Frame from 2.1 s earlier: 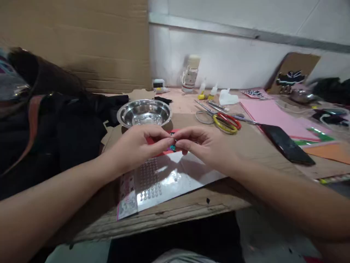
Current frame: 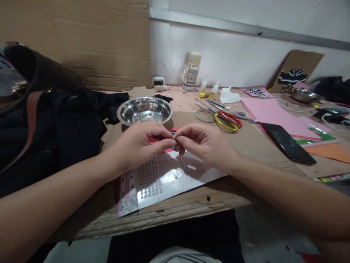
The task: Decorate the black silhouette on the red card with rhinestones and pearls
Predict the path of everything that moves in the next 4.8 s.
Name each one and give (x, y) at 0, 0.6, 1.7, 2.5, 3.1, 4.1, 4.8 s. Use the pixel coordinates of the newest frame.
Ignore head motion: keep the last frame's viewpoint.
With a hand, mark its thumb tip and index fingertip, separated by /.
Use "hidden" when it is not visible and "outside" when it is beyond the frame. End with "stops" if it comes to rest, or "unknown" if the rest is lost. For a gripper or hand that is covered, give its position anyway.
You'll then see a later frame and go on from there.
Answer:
left hand: (175, 141)/(175, 145) (175, 142)/(175, 149) (174, 140)/(172, 140) (172, 136)/(171, 137) (170, 137)/(171, 141) (170, 137)/(170, 142) (173, 166)/(174, 172)
right hand: (175, 139)/(173, 141) (176, 142)/(173, 144) (173, 139)/(176, 143) (173, 136)/(173, 143) (174, 137)/(172, 130) (178, 129)/(175, 132) (179, 151)/(178, 156)

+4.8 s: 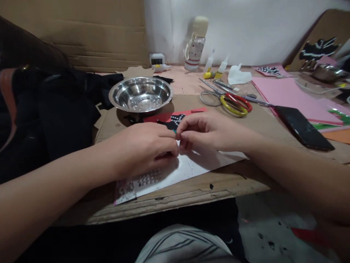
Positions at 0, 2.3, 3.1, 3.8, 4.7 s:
steel bowl of rhinestones: (141, 96) (141, 96) (141, 96) (135, 89) (136, 92)

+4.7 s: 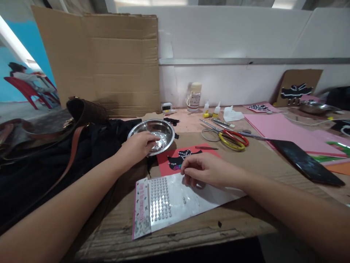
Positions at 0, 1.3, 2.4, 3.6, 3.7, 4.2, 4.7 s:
left hand: (156, 142)/(160, 142) (177, 156)/(185, 155) (183, 158)/(182, 158) (184, 157)/(183, 160) (184, 157)/(183, 160) (185, 160)/(184, 163) (187, 164)/(188, 163)
right hand: (182, 172)/(184, 177) (183, 158)/(183, 154) (189, 153)/(184, 154) (189, 151)/(182, 154) (188, 151)/(183, 153) (182, 160)/(183, 159) (183, 160)/(184, 160)

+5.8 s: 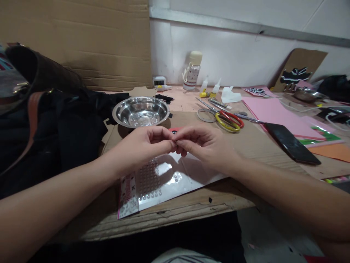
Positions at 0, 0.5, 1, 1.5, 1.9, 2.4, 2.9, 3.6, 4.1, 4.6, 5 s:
short silver rhinestone strip: (175, 142) (178, 138) (178, 138) (176, 138) (177, 139) (176, 153) hidden hidden hidden hidden hidden
left hand: (180, 145)/(181, 147) (183, 140)/(183, 144) (180, 138)/(180, 142) (177, 142)/(178, 147) (178, 142)/(180, 148) (178, 155)/(174, 159) (171, 165)/(170, 168) (172, 156)/(178, 161) (172, 157)/(173, 160) (172, 163)/(173, 166) (172, 166)/(172, 169)
right hand: (175, 143)/(172, 143) (177, 137)/(175, 137) (180, 135)/(177, 137) (180, 138)/(181, 141) (180, 137)/(179, 140) (181, 133)/(181, 135) (177, 144)/(175, 147) (177, 145)/(174, 148) (177, 145)/(174, 147) (177, 145)/(174, 148) (173, 142)/(174, 146)

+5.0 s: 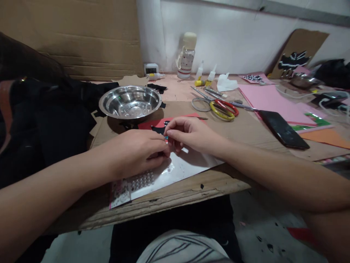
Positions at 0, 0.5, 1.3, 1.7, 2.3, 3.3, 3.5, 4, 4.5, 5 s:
steel bowl of rhinestones: (130, 103) (130, 103) (130, 103) (130, 103) (130, 103) (128, 101) (127, 101) (123, 100) (127, 102) (129, 99)
left hand: (165, 155)/(165, 159) (164, 155)/(166, 159) (167, 161)/(168, 166) (166, 162)/(166, 168) (163, 168)/(168, 174) (140, 120)/(142, 116) (142, 119)/(141, 119) (138, 117)/(138, 117) (137, 110)/(136, 110) (137, 108)/(138, 111)
right hand: (165, 132)/(166, 136) (164, 135)/(166, 138) (165, 137)/(167, 140) (165, 136)/(167, 140) (165, 137)/(166, 141) (163, 138)/(167, 142) stops

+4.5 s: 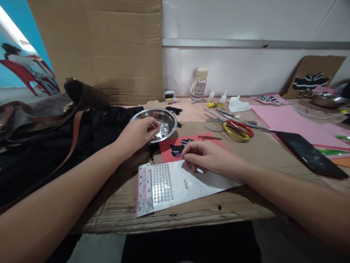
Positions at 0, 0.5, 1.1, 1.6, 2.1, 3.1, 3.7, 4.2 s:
left hand: (159, 130)/(158, 130) (160, 129)/(159, 131) (163, 128)/(167, 127) (167, 129)/(171, 126) (158, 139)/(163, 132) (160, 139)/(162, 139) (156, 130)/(159, 130) (163, 126)/(163, 128)
right hand: (181, 157)/(184, 160) (181, 158)/(184, 160) (184, 150)/(184, 154) (187, 152)/(184, 150) (183, 152)/(183, 156) (183, 155)/(183, 158) (182, 157)/(183, 159) (183, 151)/(185, 153)

